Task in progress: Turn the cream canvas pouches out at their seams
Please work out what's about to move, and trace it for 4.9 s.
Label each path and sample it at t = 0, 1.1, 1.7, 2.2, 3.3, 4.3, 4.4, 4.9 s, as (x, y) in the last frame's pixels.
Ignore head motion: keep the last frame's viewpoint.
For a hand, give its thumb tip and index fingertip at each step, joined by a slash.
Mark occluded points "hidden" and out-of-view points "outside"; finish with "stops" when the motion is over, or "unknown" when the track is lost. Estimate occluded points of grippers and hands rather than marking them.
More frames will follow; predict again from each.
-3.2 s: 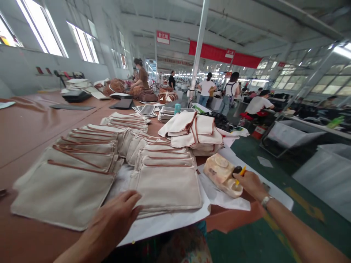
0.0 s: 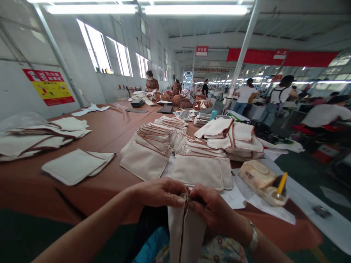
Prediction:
cream canvas pouch with brown trim: (185, 230) (170, 251) (178, 246) (176, 245) (188, 243) (190, 248) (190, 248) (186, 248)
left hand: (184, 209)/(188, 206) (175, 231)/(181, 228) (180, 260)/(177, 252) (186, 241)/(178, 235) (187, 231)/(185, 232) (184, 223)/(180, 235) (183, 222)/(179, 234) (185, 209)/(187, 224)
right hand: (192, 205)/(193, 206) (188, 225)/(179, 222) (199, 197)/(198, 206) (188, 221)/(182, 218) (190, 208)/(194, 217) (186, 220)/(190, 223) (188, 221)/(188, 223) (196, 226)/(190, 229)

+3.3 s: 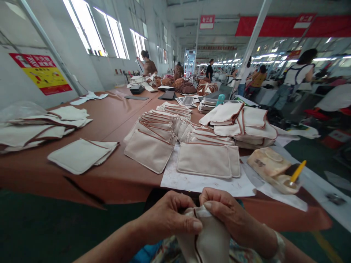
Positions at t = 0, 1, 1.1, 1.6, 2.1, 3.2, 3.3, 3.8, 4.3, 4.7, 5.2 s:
cream canvas pouch with brown trim: (202, 237) (203, 241) (204, 242) (201, 245) (207, 251) (215, 259) (211, 258) (211, 256) (215, 253) (222, 245) (190, 250)
left hand: (203, 233)/(199, 228) (197, 219)/(193, 231) (196, 218)/(192, 231) (199, 206)/(201, 220) (211, 229)/(206, 238) (210, 226)/(205, 230) (200, 201)/(199, 236) (210, 219)/(190, 227) (217, 217)/(196, 234) (195, 242)/(175, 231) (183, 236)/(186, 224)
right hand: (203, 203)/(208, 212) (199, 216)/(203, 218) (201, 215)/(201, 217) (213, 224)/(206, 228) (220, 242)/(214, 217) (217, 230)/(222, 237) (219, 231)/(223, 238) (215, 227)/(221, 233) (221, 225)/(225, 232) (237, 203)/(235, 209) (214, 244)/(227, 233)

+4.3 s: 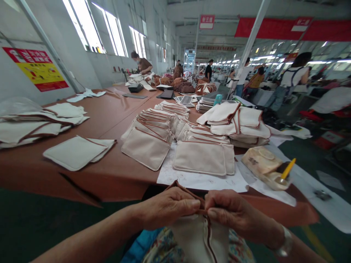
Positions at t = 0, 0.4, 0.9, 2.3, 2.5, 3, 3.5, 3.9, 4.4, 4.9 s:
cream canvas pouch with brown trim: (202, 238) (210, 233) (180, 237) (197, 228) (198, 229) (198, 227) (199, 228) (199, 233) (201, 228) (198, 225)
left hand: (205, 206)/(186, 222) (185, 229)/(167, 221) (174, 225)/(178, 216) (192, 205)/(193, 208) (194, 202)/(190, 206) (198, 197)/(191, 204) (195, 200)/(194, 193) (194, 200)/(194, 187) (198, 201)/(194, 187) (192, 196)/(196, 200)
right hand: (210, 214)/(214, 222) (226, 195)/(225, 201) (201, 231)/(215, 222) (199, 188)/(204, 201) (196, 200)/(202, 202) (199, 195)/(203, 205) (199, 195)/(204, 207) (204, 205)/(199, 211) (201, 199)/(203, 201) (202, 196)/(204, 201)

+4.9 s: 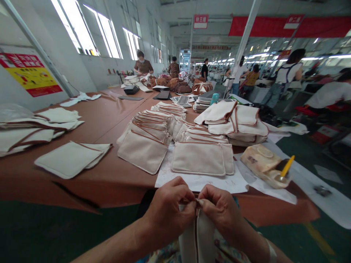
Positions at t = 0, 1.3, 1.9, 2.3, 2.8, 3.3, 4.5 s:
cream canvas pouch with brown trim: (196, 236) (199, 245) (199, 240) (199, 241) (198, 243) (204, 247) (207, 246)
left hand: (190, 204)/(194, 207) (193, 210)/(194, 212) (200, 207)/(199, 206) (201, 210)/(200, 210) (204, 216)/(200, 211) (212, 218)/(201, 217) (213, 219)/(202, 215)
right hand: (200, 202)/(202, 208) (205, 214)/(199, 218) (207, 204)/(208, 210) (204, 202)/(209, 213) (204, 203)/(208, 212) (203, 204)/(209, 211) (212, 210)/(212, 223)

